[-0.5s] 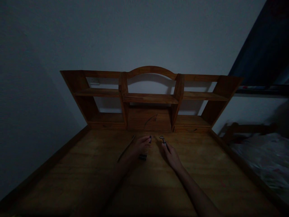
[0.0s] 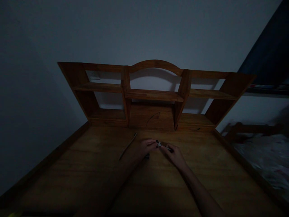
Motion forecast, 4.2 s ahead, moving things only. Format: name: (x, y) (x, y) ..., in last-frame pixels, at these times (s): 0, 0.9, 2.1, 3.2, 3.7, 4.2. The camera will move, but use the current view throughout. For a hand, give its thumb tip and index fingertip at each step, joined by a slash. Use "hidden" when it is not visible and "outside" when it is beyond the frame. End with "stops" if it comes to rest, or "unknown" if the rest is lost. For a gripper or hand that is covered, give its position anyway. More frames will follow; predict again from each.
right hand: (163, 148)/(166, 152) (163, 149)/(162, 152) (163, 149)/(160, 152) (163, 150)/(159, 151) (162, 150)/(161, 151) (162, 149)/(161, 148)

